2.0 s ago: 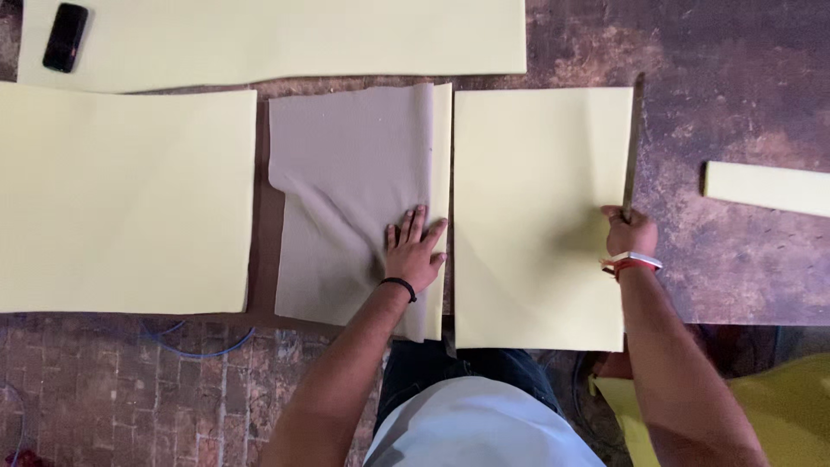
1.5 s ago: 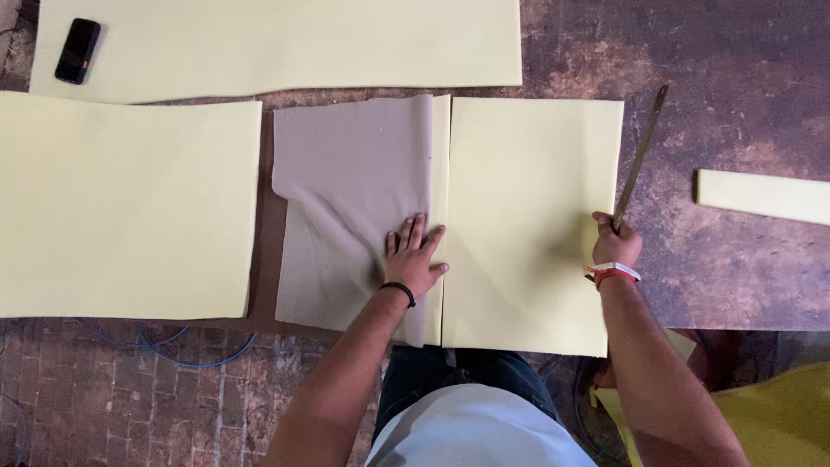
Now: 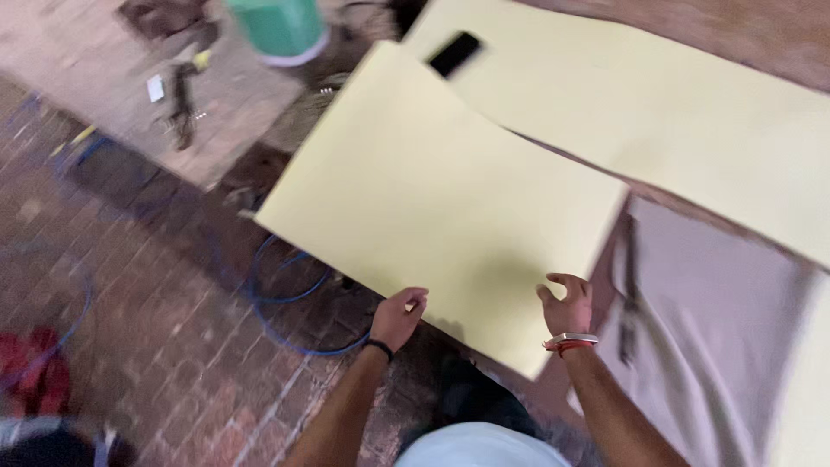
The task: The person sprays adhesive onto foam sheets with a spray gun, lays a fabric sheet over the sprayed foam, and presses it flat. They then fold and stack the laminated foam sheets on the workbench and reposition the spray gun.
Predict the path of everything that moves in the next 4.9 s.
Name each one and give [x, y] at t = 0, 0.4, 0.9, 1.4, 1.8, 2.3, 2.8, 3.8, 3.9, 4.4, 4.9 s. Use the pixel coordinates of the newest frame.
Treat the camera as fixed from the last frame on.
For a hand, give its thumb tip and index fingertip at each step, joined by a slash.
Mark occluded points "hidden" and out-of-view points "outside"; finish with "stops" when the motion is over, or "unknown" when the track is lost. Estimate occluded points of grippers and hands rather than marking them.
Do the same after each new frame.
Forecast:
metal spray gun with blue hose: hidden [323, 85] [323, 85] [347, 97] [274, 39] [239, 128] outside outside outside outside outside
large yellow foam sheet: [441, 208] [441, 208] [439, 209] [454, 230] [453, 227] [442, 221] stops
left hand: [424, 300]/[423, 291] [333, 203]/[311, 180] [360, 236]/[376, 222] [387, 143]/[366, 98] [336, 95]/[301, 17] [329, 168]/[299, 38] outside/[673, 393] outside/[750, 431] outside/[743, 429] outside/[733, 422] outside/[731, 419]
right hand: [540, 288]/[551, 279] [424, 206]/[431, 194] [329, 186]/[346, 171] [368, 207]/[379, 196] [356, 200]/[376, 187] [297, 237]/[353, 214] [561, 460]/[616, 455] outside outside outside outside

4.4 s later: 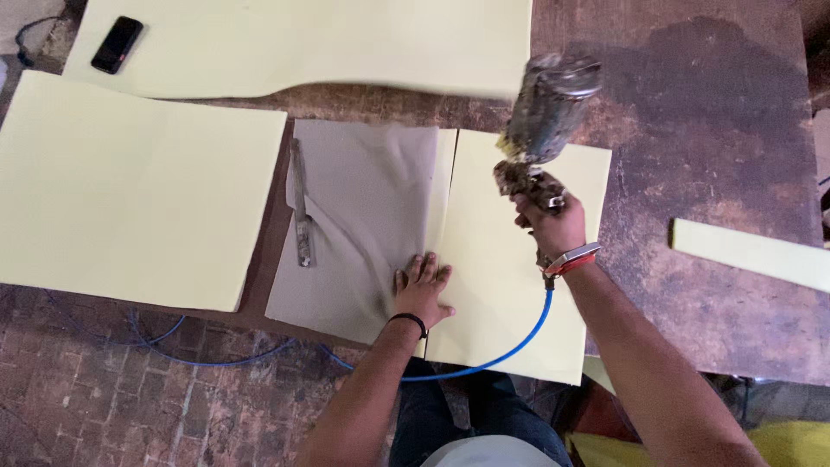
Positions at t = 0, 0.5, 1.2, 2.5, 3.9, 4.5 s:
metal spray gun with blue hose: [538, 136] [572, 139] [528, 230] [535, 367] [780, 260] [768, 449]
left hand: [451, 313]/[448, 266] [451, 310]/[447, 264] [429, 352]/[419, 316] [391, 338]/[391, 326] [405, 319]/[404, 303] [426, 337]/[427, 321]
right hand: [518, 198]/[523, 189] [542, 206]/[549, 190] [526, 275]/[530, 271] [538, 376]/[540, 361] [664, 282]/[669, 273] [670, 433]/[673, 421]

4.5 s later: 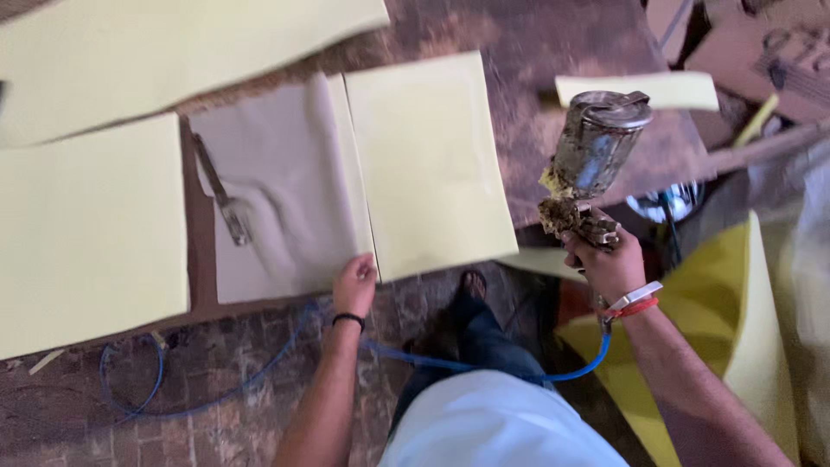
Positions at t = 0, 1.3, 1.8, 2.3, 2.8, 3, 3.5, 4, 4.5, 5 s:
metal spray gun with blue hose: [586, 171] [554, 143] [564, 190] [580, 131] [529, 98] [428, 96] [95, 192] outside outside outside
left hand: [372, 267]/[369, 255] [359, 266]/[355, 256] [361, 270]/[359, 261] [362, 272]/[357, 267] [330, 269]/[327, 260] [301, 276]/[296, 267] [178, 323]/[140, 286] outside outside outside
right hand: [567, 236]/[568, 227] [525, 222]/[530, 217] [550, 255]/[552, 244] [536, 210]/[538, 204] [509, 166]/[511, 152] [417, 164]/[418, 150] [122, 269]/[133, 224] outside outside [11, 304]/[33, 292]

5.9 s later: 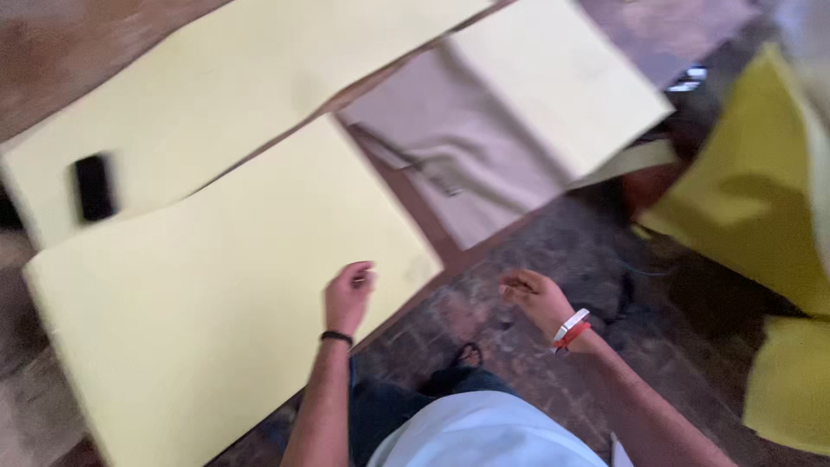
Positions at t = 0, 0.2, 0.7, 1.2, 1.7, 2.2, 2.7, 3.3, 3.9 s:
small yellow foam sheet: [564, 84] [564, 84] [564, 84] [554, 73] [551, 69] [552, 74] [550, 76] [549, 79] [547, 82]
brown fabric sheet with grey backing: [447, 145] [447, 145] [447, 145] [447, 145] [429, 149] stops
left hand: [371, 275]/[369, 265] [473, 250]/[473, 240] [524, 193]/[524, 190] [555, 230]/[556, 233] [526, 206]/[526, 211] [529, 206]/[528, 212] stops
right hand: [506, 290]/[502, 281] [569, 263]/[562, 258] [602, 192]/[593, 193] [570, 183]/[567, 188] [566, 184]/[565, 187] stops

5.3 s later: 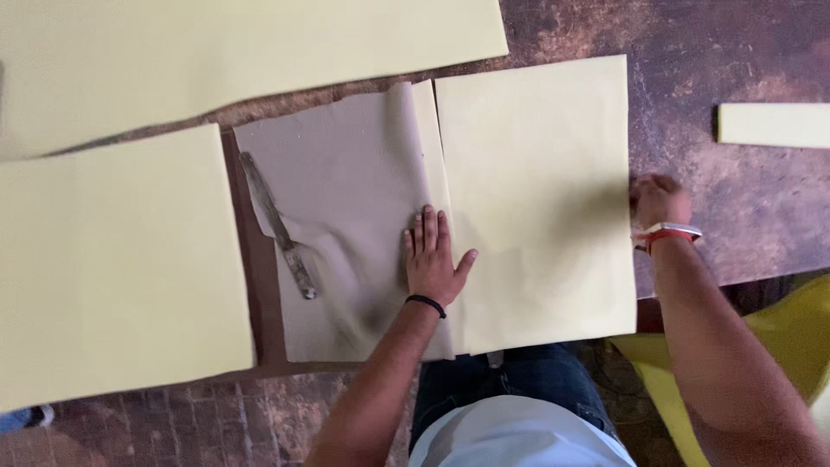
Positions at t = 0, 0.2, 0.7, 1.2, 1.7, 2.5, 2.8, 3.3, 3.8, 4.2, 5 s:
long metal knife blade: [278, 227] [278, 227] [278, 227] [278, 227] [278, 227] [278, 227] [278, 227] [278, 227] [269, 199] [230, 248] [230, 248]
brown fabric sheet with grey backing: [344, 227] [344, 227] [344, 227] [344, 227] [344, 227] [345, 221] [345, 218] [355, 228] [355, 228] [355, 228] [363, 266]
left hand: [474, 251]/[438, 213] [471, 245]/[437, 211] [463, 241]/[429, 209] [466, 238]/[434, 202] [452, 159]/[419, 122] [460, 155]/[426, 120] [466, 138]/[433, 103] [356, 248]/[322, 233] [295, 255]/[263, 240] [294, 285]/[264, 262] [401, 310]/[382, 271]
right hand: [642, 187]/[637, 177] [632, 180]/[629, 180] [623, 186]/[620, 187] [607, 178]/[608, 174] [477, 86]/[473, 75] [451, 88]/[453, 86] [452, 91]/[453, 89] [453, 88]/[449, 88] [419, 255]/[416, 244] [361, 312]/[362, 287] [519, 404]/[511, 370]

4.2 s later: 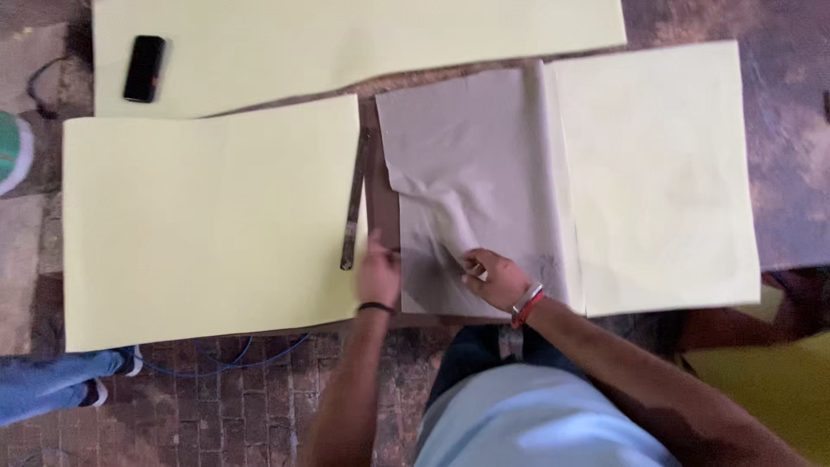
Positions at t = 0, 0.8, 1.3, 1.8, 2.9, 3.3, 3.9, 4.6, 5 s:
brown fabric sheet with grey backing: [473, 192] [478, 230] [501, 234] [514, 232] [519, 237] [527, 231] [527, 231] [565, 211] [570, 207]
left hand: [394, 257]/[370, 231] [499, 284]/[481, 247] [633, 291]/[609, 255] [710, 291]/[726, 255] [550, 179]/[540, 147] [573, 134]/[586, 93] [584, 122]/[600, 77] [665, 84]/[673, 54] [649, 133]/[658, 93]
right hand: [465, 280]/[465, 258] [665, 349]/[664, 307] [772, 322]/[806, 310] [768, 314]/[781, 310] [671, 261]/[714, 234] [634, 266]/[673, 236] [557, 180]/[578, 155] [657, 100]/[692, 56] [678, 73]/[712, 39]

